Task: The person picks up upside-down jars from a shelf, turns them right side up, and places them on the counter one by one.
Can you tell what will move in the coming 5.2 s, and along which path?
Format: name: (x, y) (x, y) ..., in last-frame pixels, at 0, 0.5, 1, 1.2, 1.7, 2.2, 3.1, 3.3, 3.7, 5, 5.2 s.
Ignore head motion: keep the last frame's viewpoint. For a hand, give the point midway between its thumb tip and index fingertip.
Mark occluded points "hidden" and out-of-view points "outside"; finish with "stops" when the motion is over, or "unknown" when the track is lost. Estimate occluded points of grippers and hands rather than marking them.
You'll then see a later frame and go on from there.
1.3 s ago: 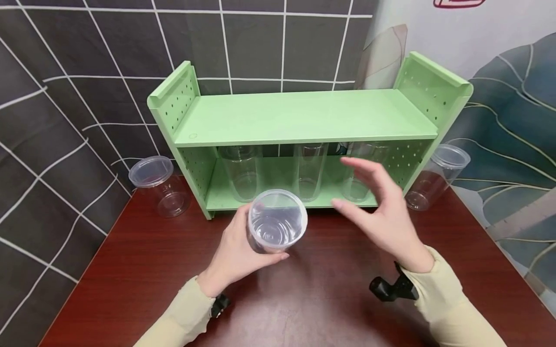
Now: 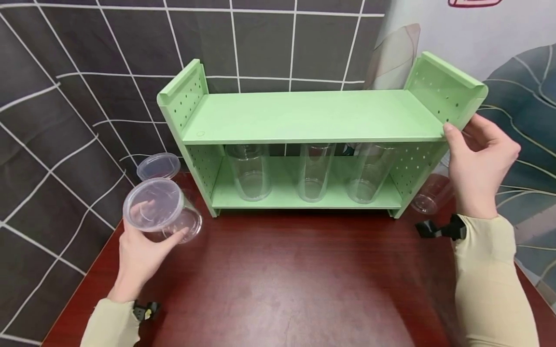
wide clear plastic jar with lid: (165, 212) (170, 206) (173, 201) stops
left hand: (168, 216) (170, 210) (171, 204) (170, 203) (157, 188) (189, 192) (230, 198) (231, 194) (230, 188) (250, 172) (250, 173)

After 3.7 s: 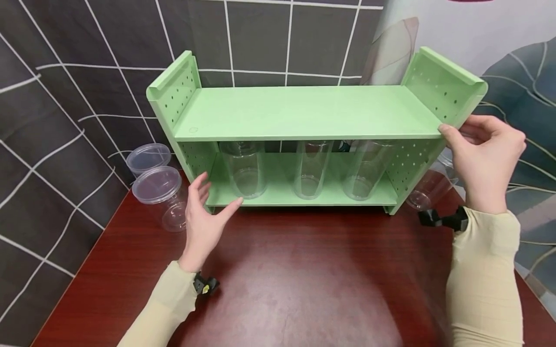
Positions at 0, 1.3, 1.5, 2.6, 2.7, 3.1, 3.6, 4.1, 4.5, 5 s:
wide clear plastic jar with lid: (245, 168) (243, 167) (243, 168) (239, 173) (238, 175) (229, 187) (248, 202) (282, 222) (290, 231) (292, 232)
left hand: (225, 186) (246, 170) (245, 171) (242, 183) (240, 186) (232, 200) (242, 214) (273, 224) (287, 232) (293, 233)
right hand: (457, 120) (456, 121) (456, 121) (456, 122) (456, 121) (457, 120) (445, 129) (315, 214) (309, 226) (306, 234)

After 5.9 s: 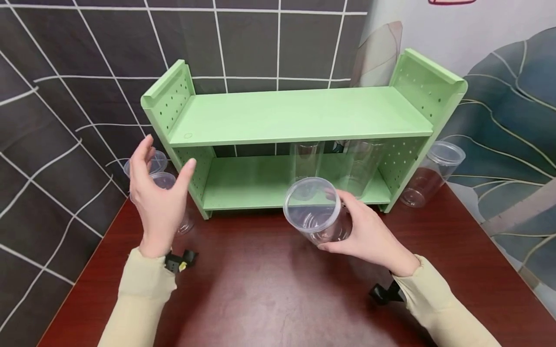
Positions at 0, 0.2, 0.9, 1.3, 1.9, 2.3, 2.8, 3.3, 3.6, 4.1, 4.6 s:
wide clear plastic jar with lid: (318, 212) (327, 210) (374, 209) (386, 213) (388, 215) stops
left hand: (174, 148) (172, 135) (166, 124) stops
right hand: (327, 220) (336, 217) (377, 217) (390, 221) (392, 223) (405, 214) (416, 189) (332, 194) (323, 188) (314, 180) (311, 179)

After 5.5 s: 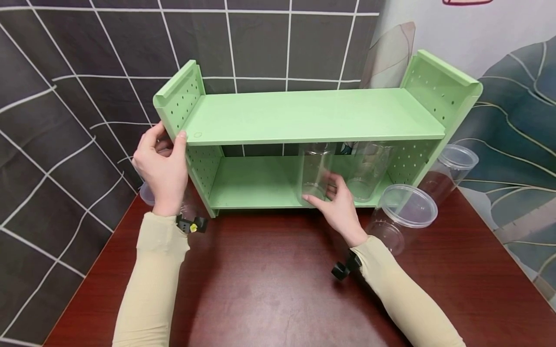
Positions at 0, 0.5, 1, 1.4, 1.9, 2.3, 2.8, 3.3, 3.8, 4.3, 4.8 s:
slim clear plastic jar with lid: (316, 174) (317, 182) (301, 196) (293, 201) (295, 212) (294, 217) (296, 223) (301, 222) (298, 221) (315, 228) (334, 227)
left hand: (175, 124) (175, 124) (180, 136) (256, 176) (291, 213) (286, 219) (289, 225) (292, 227) (296, 231) (313, 239) (335, 236)
right hand: (318, 184) (322, 196) (315, 212) (312, 215) (310, 216) (310, 215) (303, 217) (325, 191) (418, 145) (491, 119) (465, 105)

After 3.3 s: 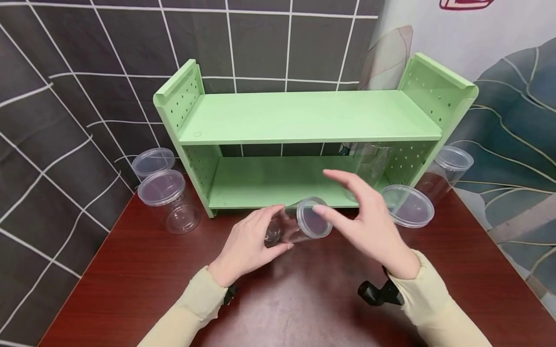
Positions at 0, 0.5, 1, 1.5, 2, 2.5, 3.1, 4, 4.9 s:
slim clear plastic jar with lid: (300, 222) (297, 221) (313, 227) (333, 226) (339, 224) (344, 224) stops
slim clear plastic jar with lid: (367, 169) (367, 169) (367, 169) (367, 169) (367, 169) (367, 169) (367, 169) (365, 171) (317, 174)
left hand: (291, 227) (295, 230) (312, 238) (334, 236) (341, 234) (344, 226) (339, 171) (362, 177) (313, 180)
right hand: (325, 190) (417, 146) (487, 122) (462, 108) (462, 106) (463, 105) (464, 106) (458, 109) (456, 111)

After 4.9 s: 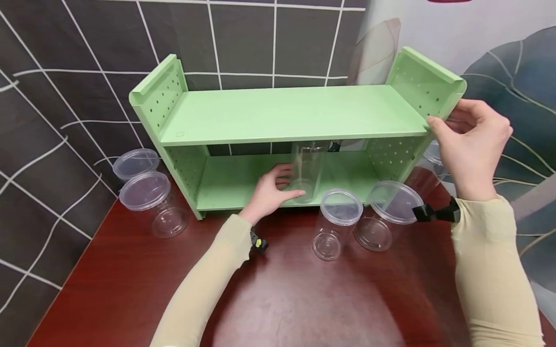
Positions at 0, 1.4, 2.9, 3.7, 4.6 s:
slim clear plastic jar with lid: (307, 173) (267, 180) (250, 235) (253, 232) (250, 225)
left hand: (303, 178) (270, 196) (240, 239) (209, 182) (154, 117)
right hand: (445, 106) (444, 109) (263, 237) (260, 241) (253, 231)

